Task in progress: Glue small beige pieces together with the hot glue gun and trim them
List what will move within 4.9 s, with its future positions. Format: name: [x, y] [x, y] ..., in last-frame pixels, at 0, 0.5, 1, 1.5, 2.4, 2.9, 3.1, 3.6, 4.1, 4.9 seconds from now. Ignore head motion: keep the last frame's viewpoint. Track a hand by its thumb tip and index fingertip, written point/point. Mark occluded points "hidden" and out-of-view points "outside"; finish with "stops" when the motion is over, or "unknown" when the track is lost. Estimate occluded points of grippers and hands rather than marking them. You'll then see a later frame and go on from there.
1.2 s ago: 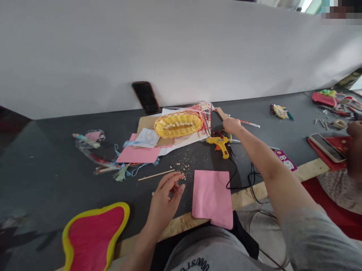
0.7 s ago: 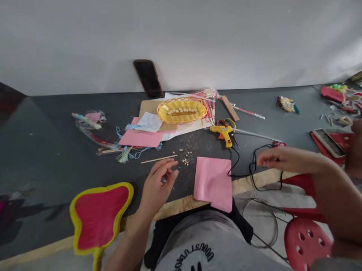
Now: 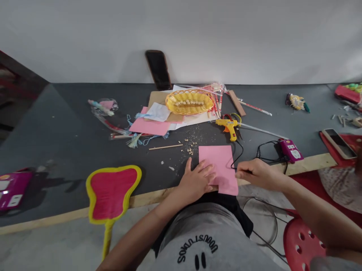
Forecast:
left hand: [215, 188]/[218, 177] [178, 152]/[182, 148] [167, 145]/[169, 147] [178, 142]/[184, 140] [191, 154]/[192, 155] [189, 155]/[192, 156] [188, 156]/[192, 157] [187, 157]/[190, 156] [186, 158]/[190, 158] [190, 160]/[188, 163]
right hand: [234, 172]/[241, 179] [209, 149]/[204, 152] [193, 144]/[189, 145] [193, 140]/[191, 142] [196, 152]/[193, 151] [196, 156]/[193, 160] [195, 157]/[193, 160] [192, 154]/[194, 161] [190, 157]/[191, 162] [191, 157]/[189, 161]

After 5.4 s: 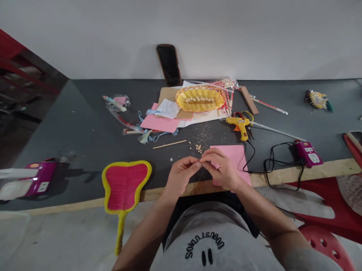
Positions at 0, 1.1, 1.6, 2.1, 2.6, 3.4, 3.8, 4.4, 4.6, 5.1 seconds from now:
left hand: [202, 163]/[201, 166] [190, 147]/[192, 148] [186, 147]/[191, 146] [191, 141]/[191, 143] [193, 153]/[192, 153] [197, 151]/[197, 153] [206, 156]/[203, 158] [207, 158]/[206, 162] [206, 158]/[204, 161] [194, 163]/[195, 165]
right hand: [203, 162]/[199, 164] [208, 147]/[200, 147] [212, 146]/[206, 146] [214, 151]/[208, 151] [213, 155]/[207, 155] [213, 156]/[207, 155] [206, 157]/[201, 156] [209, 156]/[202, 158] [209, 156]/[200, 154] [248, 129]/[247, 126]

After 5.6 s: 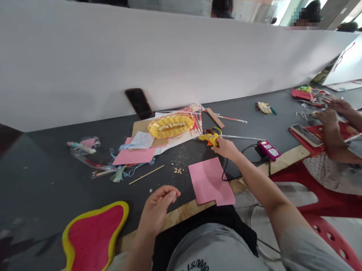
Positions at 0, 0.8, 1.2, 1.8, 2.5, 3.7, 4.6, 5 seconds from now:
yellow hot glue gun: [211, 139] [212, 142] [216, 138] [202, 148] [197, 146] [186, 151] [182, 153] [181, 155]
notched pink paper sheet: [210, 181] [210, 181] [212, 182] [215, 182] [218, 183] [226, 180] stops
small beige piece: hidden hidden hidden hidden hidden [164, 162] [155, 158] [122, 173]
left hand: [176, 191]/[177, 194] [195, 198]/[198, 200] [199, 196]/[202, 197] [204, 195]/[206, 196] [206, 197]/[209, 199] [162, 162]/[163, 162] [152, 159]/[153, 161] [121, 173]/[121, 174]
right hand: [213, 147]/[216, 144] [213, 148]/[217, 148] [217, 145]/[217, 144] [213, 160]/[206, 148] [207, 157]/[203, 146] [190, 154]/[186, 154] [188, 154]/[184, 155] [185, 157]/[183, 157]

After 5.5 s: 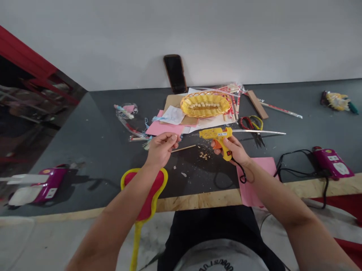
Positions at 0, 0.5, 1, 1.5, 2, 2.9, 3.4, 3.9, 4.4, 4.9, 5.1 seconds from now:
yellow hot glue gun: [219, 136] [217, 138] [215, 140] [213, 140] [213, 140] [213, 140] [213, 140] [214, 140] [213, 140] [212, 141] [215, 139]
small beige piece: [178, 136] [187, 138] stops
left hand: [179, 137]/[178, 138] [188, 138]/[189, 140] [188, 140]/[190, 143] [188, 139]/[190, 144] stops
right hand: [224, 139]/[217, 138] [222, 141]/[214, 137] [220, 143]/[212, 137] [219, 143]/[211, 138] [219, 143]/[211, 139] [219, 144]/[213, 141] [219, 144]/[214, 142] [219, 143]/[213, 140] [219, 144]/[213, 140] [218, 144]/[212, 140] [220, 140]/[214, 142]

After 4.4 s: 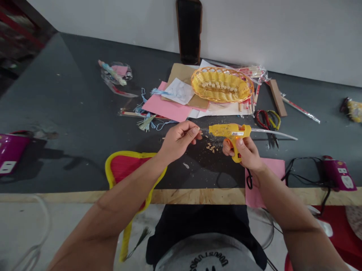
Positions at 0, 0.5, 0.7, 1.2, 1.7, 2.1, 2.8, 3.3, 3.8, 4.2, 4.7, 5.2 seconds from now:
yellow hot glue gun: [233, 134] [232, 134] [235, 132] [246, 119] [252, 132] stops
small beige piece: [200, 129] [200, 129] [199, 128] [202, 132] [205, 135] [204, 135] [206, 137] [208, 139] [210, 140] stops
left hand: [201, 128]/[199, 135] [201, 128]/[199, 134] [200, 127]/[198, 133] [204, 131]/[201, 138] [206, 134]/[203, 142] [206, 134]/[203, 141] [206, 136]/[204, 143] [210, 140]/[206, 146] stops
right hand: [239, 139]/[229, 133] [238, 139]/[229, 132] [241, 135]/[231, 135] [252, 118]/[243, 121] [251, 130]/[250, 132] [255, 135]/[256, 133] [219, 148]/[218, 150] [215, 140]/[213, 142] [212, 143]/[211, 145] [212, 142]/[211, 145] [213, 143]/[213, 147] [213, 145]/[210, 142]

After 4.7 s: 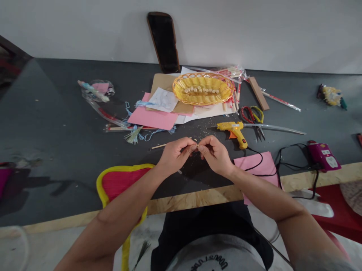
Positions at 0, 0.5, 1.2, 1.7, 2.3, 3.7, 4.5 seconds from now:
right hand: [199, 146]/[201, 149] [198, 148]/[197, 145] [199, 150]/[196, 150] [199, 150]/[197, 150] [199, 151]/[196, 146] [198, 147]/[196, 140] [198, 149]/[197, 153]

